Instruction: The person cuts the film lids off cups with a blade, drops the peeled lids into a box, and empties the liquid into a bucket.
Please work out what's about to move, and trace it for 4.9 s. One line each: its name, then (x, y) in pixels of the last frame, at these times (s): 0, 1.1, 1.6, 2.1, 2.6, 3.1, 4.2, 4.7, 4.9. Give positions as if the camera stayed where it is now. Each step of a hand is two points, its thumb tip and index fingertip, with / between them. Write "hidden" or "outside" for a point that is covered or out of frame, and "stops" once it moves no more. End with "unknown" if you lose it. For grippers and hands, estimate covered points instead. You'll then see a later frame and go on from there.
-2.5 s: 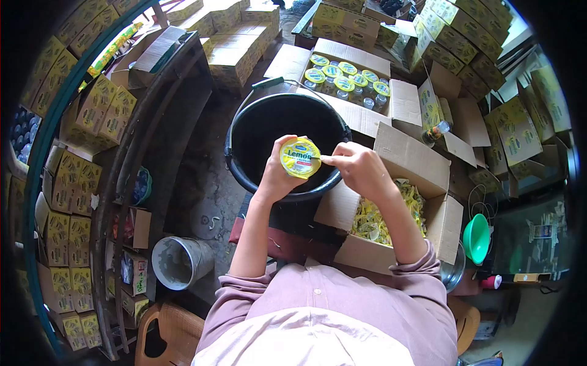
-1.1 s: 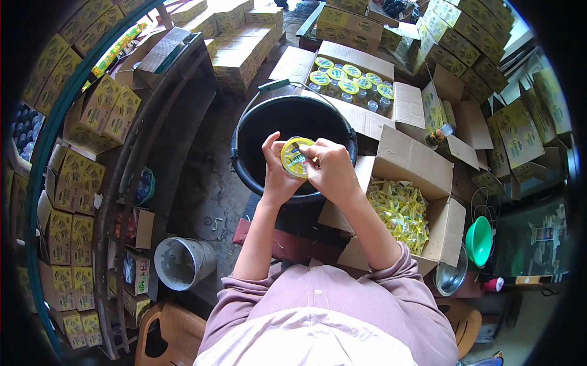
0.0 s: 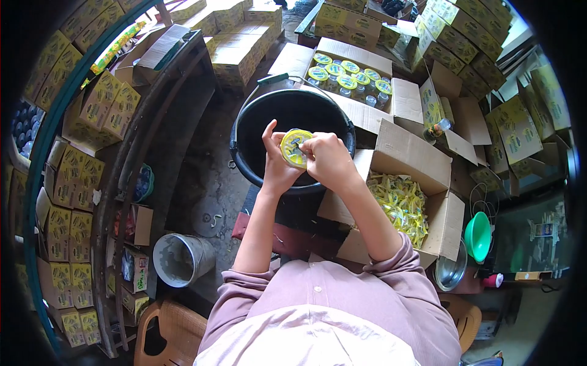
clear plastic cup with yellow rim: (295, 149) (271, 147) (273, 137) (268, 118) (273, 130) (286, 160) (298, 152) (297, 144) (299, 139)
small metal blade: (299, 146) (358, 188) (371, 193) (370, 194) (373, 196) (404, 233) (448, 262) (460, 255) (465, 251)
yellow lemon film lid: (296, 148) hidden (297, 150) (294, 137) (302, 137) (294, 163) (306, 149) (304, 143) (307, 138)
left hand: (314, 159)/(276, 121) (288, 161)/(309, 119) (288, 153)/(305, 122) (281, 140)/(296, 115) (290, 143)/(294, 120) (290, 179)/(284, 162) (302, 164)/(291, 140) (304, 156)/(288, 135) (307, 153)/(291, 132)
right hand: (311, 156)/(304, 148) (366, 200)/(364, 188) (376, 205)/(376, 193) (374, 206)/(375, 194) (377, 209)/(378, 196) (407, 245)/(410, 234) (454, 260)/(451, 260) (458, 258)/(462, 253) (462, 256)/(469, 252)

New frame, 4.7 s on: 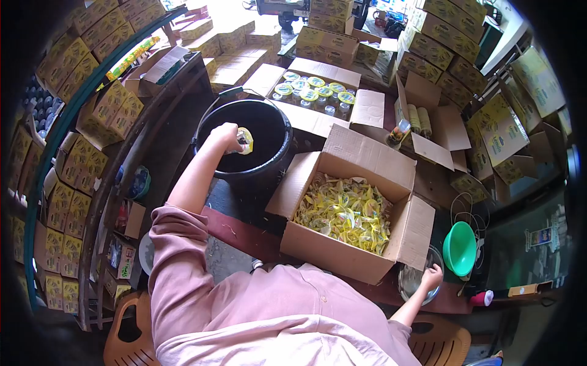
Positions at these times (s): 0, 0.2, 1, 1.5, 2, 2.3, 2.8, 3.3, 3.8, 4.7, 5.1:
clear plastic cup with yellow rim: (238, 142) (241, 138) (234, 143) (236, 137) (237, 141) (253, 136) (325, 173) (329, 177) (331, 176) (338, 180) (339, 184)
small metal blade: (432, 266) (438, 262) (429, 269) (440, 268) (439, 272) (450, 256) (354, 173) (347, 177) (348, 178) (361, 180) (369, 180)
yellow lemon film lid: (245, 141) (248, 137) (238, 143) (242, 134) (243, 137) (265, 118) (334, 169) (338, 175) (338, 174) (345, 176) (345, 181)
left hand: (242, 151)/(233, 135) (246, 148)/(237, 133) (233, 154)/(226, 141) (240, 145)/(231, 132) (242, 142)/(229, 137) (254, 120)/(257, 126) (328, 190)/(324, 159) (322, 193)/(323, 157) (326, 195)/(323, 161) (337, 200)/(335, 169) (339, 203)/(337, 171)
right hand: (430, 270)/(435, 264) (435, 267)/(443, 263) (427, 268)/(444, 261) (440, 266)/(450, 267) (445, 273)/(444, 274) (444, 254)/(448, 252) (373, 181)/(371, 172) (367, 186)/(361, 177) (365, 189)/(361, 177) (380, 185)/(380, 158) (382, 186)/(383, 159)

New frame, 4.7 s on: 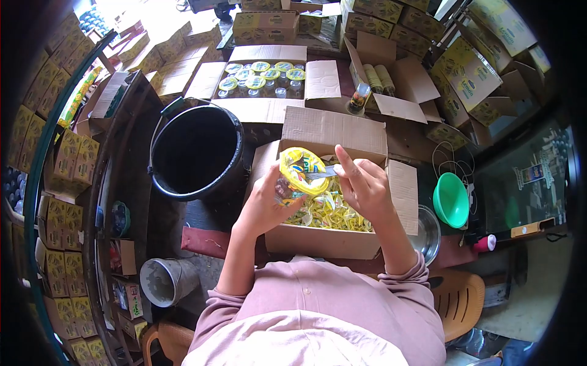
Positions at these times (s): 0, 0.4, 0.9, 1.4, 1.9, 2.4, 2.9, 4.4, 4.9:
clear plastic cup with yellow rim: (298, 177) (300, 181) (307, 185) (311, 198) (313, 190) (308, 185) (308, 208) (312, 207) (312, 210)
small metal blade: (322, 173) (331, 170) (334, 174) hidden hidden hidden (340, 160) (332, 176) (325, 180)
yellow lemon film lid: (305, 170) (306, 175) (313, 178) (318, 186) (325, 173) (315, 180) (317, 196) stops
left hand: (303, 198)/(292, 166) (306, 201)/(295, 167) (313, 207)/(306, 173) (311, 223)/(318, 202) (316, 209)/(317, 164) (318, 209)/(316, 176) (305, 237)/(322, 228) (300, 228)/(332, 219) (288, 219)/(329, 230)
right hand: (347, 171)/(338, 145) (350, 170)/(342, 144) (341, 178)/(336, 151) (339, 180)/(332, 152) (346, 169)/(344, 142) (335, 174)/(330, 145) (334, 178)/(330, 153) (334, 182)/(334, 160) (328, 186)/(326, 164)

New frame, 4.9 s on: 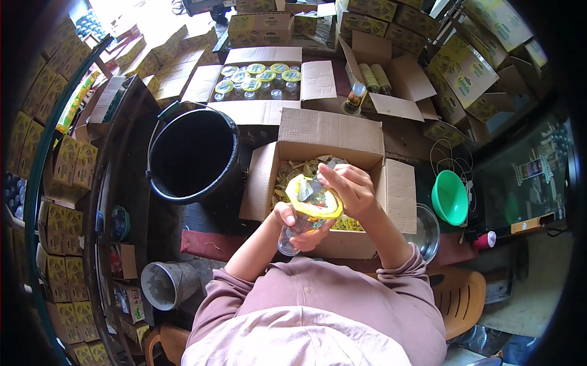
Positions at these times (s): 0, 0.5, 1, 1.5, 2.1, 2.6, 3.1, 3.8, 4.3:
clear plastic cup with yellow rim: (307, 211) (305, 216) (289, 202) (286, 181) (287, 181) (292, 183) (297, 190) (301, 198) (294, 187)
small metal blade: (319, 181) (319, 176) (334, 170) (346, 166) (319, 170) (322, 169) (319, 167) (321, 172) (327, 177)
yellow lemon film lid: (314, 195) (308, 180) (331, 176) hidden hidden hidden hidden hidden hidden
left hand: (283, 221)/(325, 231) (279, 213)/(318, 230) (286, 227)/(308, 200) (307, 197)/(289, 158) (310, 207)/(283, 161) (312, 208)/(290, 164) (312, 217)/(297, 170) (312, 227)/(308, 179) (314, 206)/(292, 168)
right hand: (323, 187)/(320, 165) (323, 178)/(324, 175) (364, 186)/(356, 179) (346, 178)/(348, 168) (318, 185)/(322, 178) (320, 181)/(323, 173) (322, 181)/(323, 169) (324, 186)/(325, 174) (326, 190)/(329, 180)

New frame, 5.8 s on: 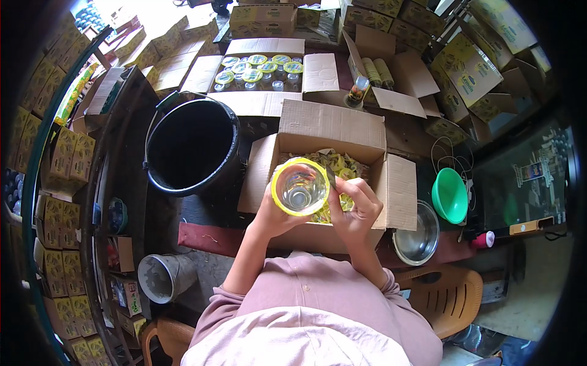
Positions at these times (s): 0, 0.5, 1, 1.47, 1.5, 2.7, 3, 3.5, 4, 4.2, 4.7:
clear plastic cup with yellow rim: (300, 188) (306, 194) (304, 190) (308, 198) (308, 198) (298, 179) (300, 180) (303, 185) (310, 194) (307, 192) (309, 189)
left hand: (317, 211)/(305, 169) (317, 215)/(311, 176) (322, 213)/(310, 173) (320, 223)/(315, 179) (320, 222)/(315, 180) (318, 198)/(299, 161) (320, 198)/(299, 162) (322, 206)/(305, 167) (322, 217)/(315, 175) (320, 215)/(313, 174) (326, 210)/(309, 168)

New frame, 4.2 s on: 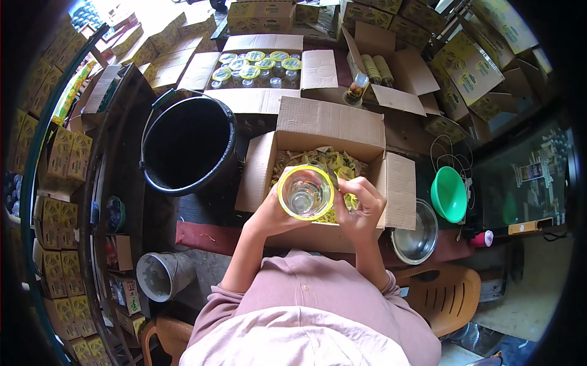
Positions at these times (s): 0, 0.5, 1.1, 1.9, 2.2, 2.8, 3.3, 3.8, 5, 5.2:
clear plastic cup with yellow rim: (305, 193) (307, 189) (308, 186) (310, 190) (305, 180) (306, 183) (301, 179) (305, 181) stops
left hand: (318, 216)/(311, 174) (324, 211)/(307, 168) (320, 208)/(309, 167) (328, 213)/(316, 170) (322, 203)/(305, 163) (319, 205)/(308, 167) (316, 197)/(299, 164) (320, 201)/(303, 166) (317, 208)/(308, 169) (317, 210)/(308, 170)

